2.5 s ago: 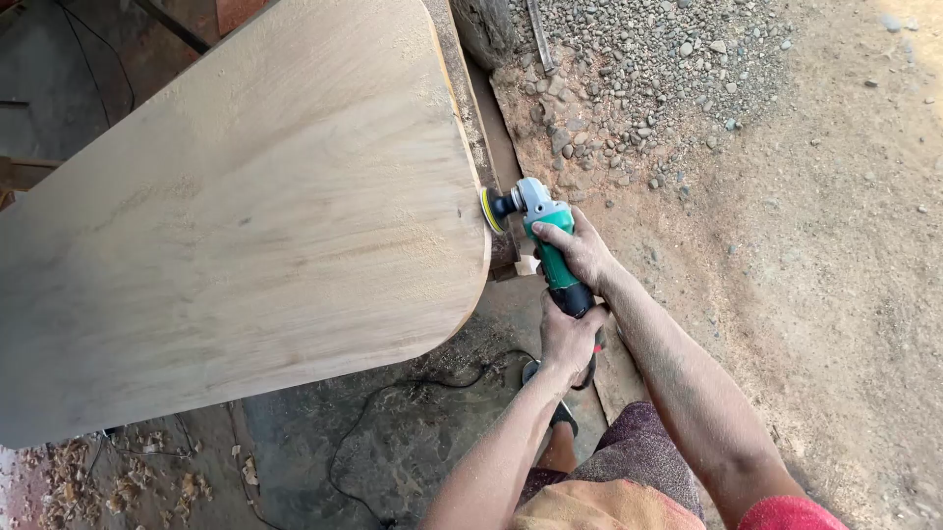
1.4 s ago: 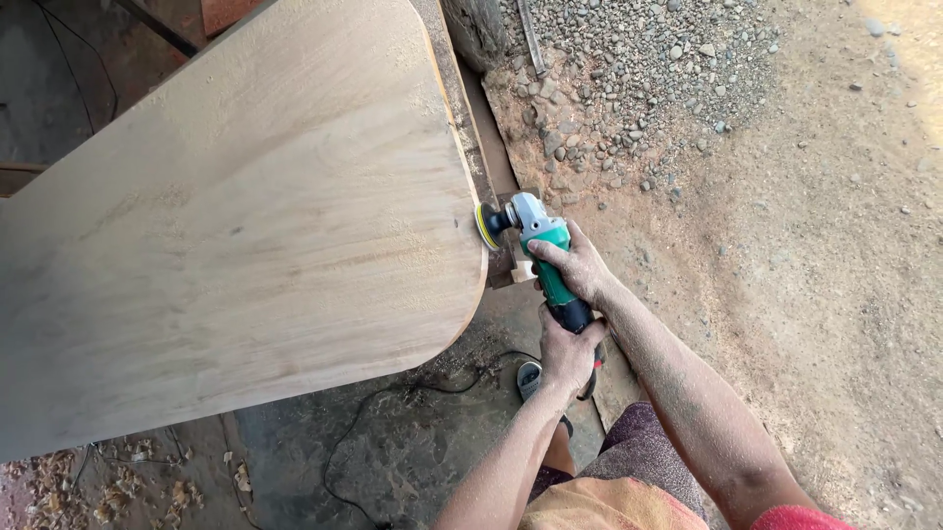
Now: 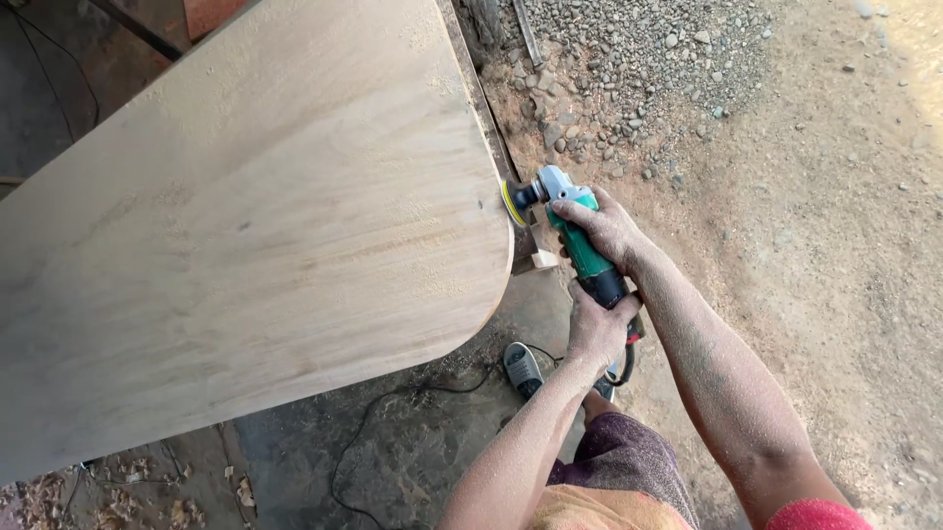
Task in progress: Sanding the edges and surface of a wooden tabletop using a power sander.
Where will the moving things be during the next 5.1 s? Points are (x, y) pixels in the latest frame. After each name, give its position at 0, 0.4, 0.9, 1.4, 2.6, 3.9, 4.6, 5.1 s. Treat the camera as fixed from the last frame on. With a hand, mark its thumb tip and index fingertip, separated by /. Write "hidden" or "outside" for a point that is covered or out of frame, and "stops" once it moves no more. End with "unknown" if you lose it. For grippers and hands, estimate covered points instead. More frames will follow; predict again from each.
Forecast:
green angle grinder with yellow sanding disc: (579, 228) (588, 271) (586, 241) (582, 244) (532, 363) (575, 272) (530, 364) (473, 410)
left hand: (640, 295)/(600, 280) (644, 350)/(601, 331) (640, 321)/(600, 302) (640, 324)/(590, 304) (536, 448)/(514, 406) (622, 351)/(577, 320) (535, 450)/(515, 405) (449, 479)/(448, 432)
right hand: (556, 206)/(567, 201) (567, 252)/(580, 245) (568, 220)/(580, 213) (564, 223)/(574, 220) (526, 349)/(546, 327) (556, 251)/(564, 242) (522, 352)/(547, 327) (471, 402)/(507, 382)

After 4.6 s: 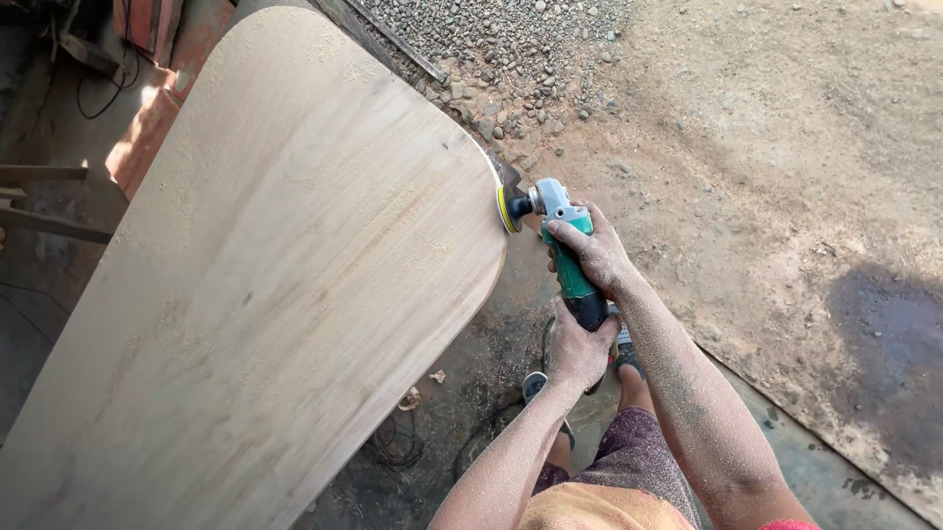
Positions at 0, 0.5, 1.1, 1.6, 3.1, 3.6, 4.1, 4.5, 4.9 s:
green angle grinder with yellow sanding disc: (567, 243) (542, 327) (517, 379) (552, 307) (498, 371) (546, 318) (600, 258) (577, 108) (544, 88)
left hand: (620, 319)/(577, 297) (557, 407)/(530, 367) (511, 460)/(497, 414) (576, 391)/(540, 359) (483, 450)/(472, 407) unknown
right hand: (553, 227)/(564, 205) (534, 314)/(559, 286) (512, 368)/(547, 341) (542, 289)/(554, 274) (498, 366)/(527, 346) unknown

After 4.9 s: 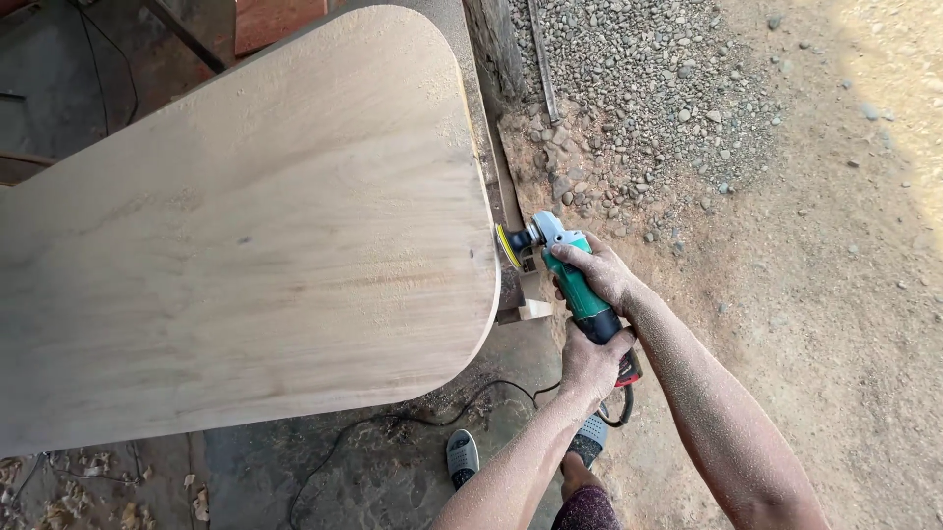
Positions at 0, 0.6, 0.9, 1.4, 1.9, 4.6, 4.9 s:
green angle grinder with yellow sanding disc: (570, 268) (569, 282) (568, 304) (567, 304) (558, 309) (572, 340) (554, 299)
left hand: (634, 334)/(599, 320) (621, 360)/(587, 338) (618, 382)/(579, 357) (609, 386)/(573, 362) (598, 396)/(561, 366) (617, 448)/(570, 421) (608, 372)/(564, 359)
right hand: (555, 250)/(558, 244) (552, 269)/(563, 261) (553, 286)/(561, 269) (553, 284)/(561, 276) (543, 293)/(554, 280) (577, 309)/(565, 316) (540, 279)/(541, 279)

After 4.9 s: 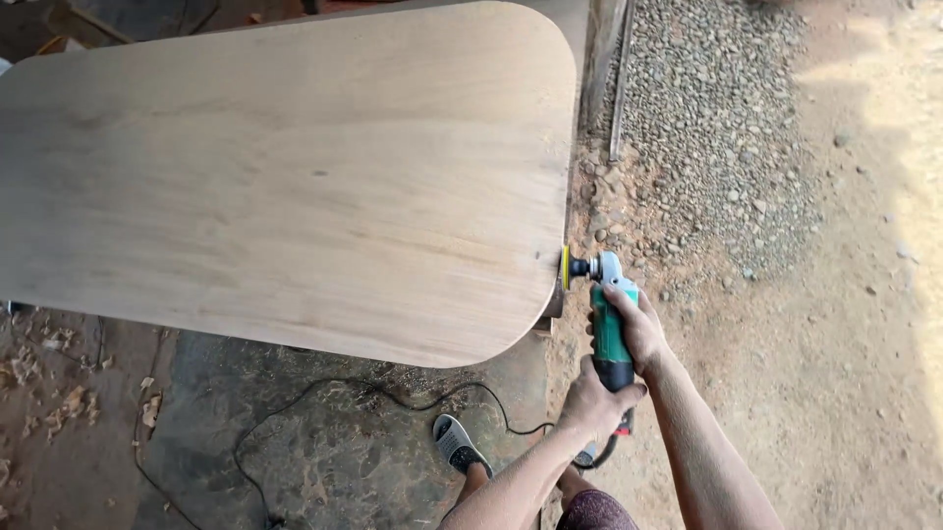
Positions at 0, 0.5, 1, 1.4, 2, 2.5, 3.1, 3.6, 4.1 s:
green angle grinder with yellow sanding disc: (611, 311) (617, 317) (621, 303) (620, 318) (599, 343) (525, 413) (528, 424) (516, 416) (391, 427)
left hand: (644, 389)/(599, 368) (647, 397)/(607, 374) (649, 384)/(616, 360) (642, 400)/(607, 375) (610, 427)/(579, 387) (499, 491)/(498, 442) (497, 502)/(494, 454) (483, 493)/(483, 444) (332, 462)/(356, 433)
right hand: (609, 289)/(605, 289) (611, 298)/(614, 292) (612, 286)/(622, 278) (613, 298)/(622, 291) (592, 326)/(607, 313) (525, 400)/(552, 388) (534, 411)/(554, 402) (514, 402)/(531, 397) (389, 421)/(423, 424)

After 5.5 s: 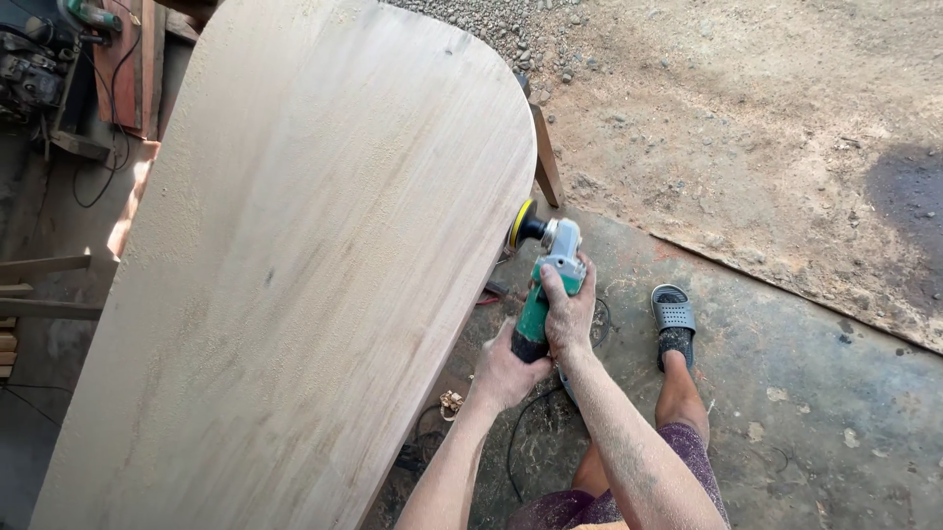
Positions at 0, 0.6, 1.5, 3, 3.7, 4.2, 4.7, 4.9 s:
green angle grinder with yellow sanding disc: (550, 283) (672, 286) outside outside (502, 16) outside outside outside
left hand: (549, 362)/(527, 333) (669, 379)/(629, 343) outside outside outside/(531, 37) outside outside outside
right hand: (544, 270)/(571, 252) (675, 258)/(657, 265) outside outside (490, 7)/(476, 2) outside outside outside

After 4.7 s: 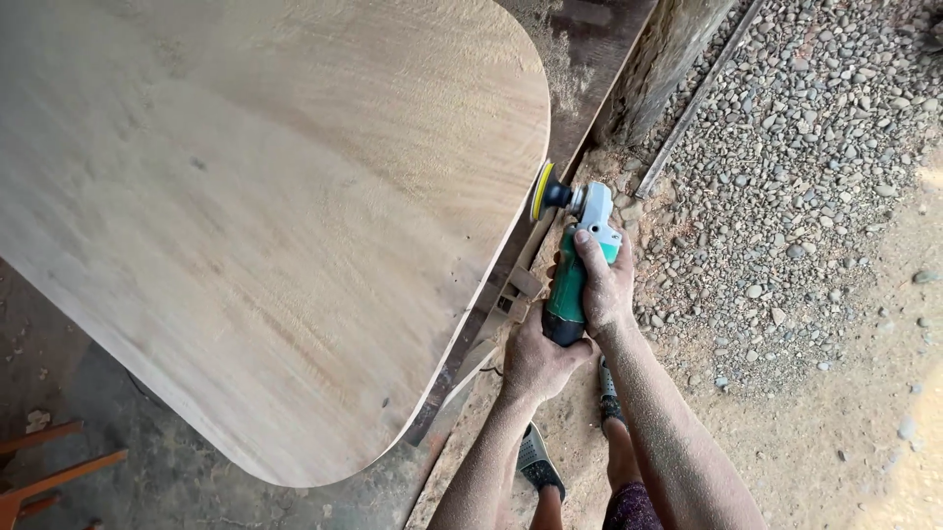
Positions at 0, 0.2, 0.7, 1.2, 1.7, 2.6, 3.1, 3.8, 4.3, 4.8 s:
green angle grinder with yellow sanding disc: (581, 255) (572, 271) (498, 394) (444, 486) (508, 373) (596, 242) (590, 239) (667, 64) outside outside
left hand: (590, 351)/(560, 312) (576, 365)/(549, 326) (499, 479)/(479, 439) outside/(433, 502) (515, 446)/(494, 405) (620, 330)/(588, 301) (611, 330)/(579, 298) (766, 140)/(691, 138) outside outside/(652, 3)
right hand: (581, 237)/(592, 229) (568, 254)/(580, 240) (488, 385)/(512, 360) (431, 484)/(469, 447) (497, 367)/(531, 337) (590, 222)/(605, 212) (585, 219)/(605, 204) (653, 17)/(648, 36) outside outside

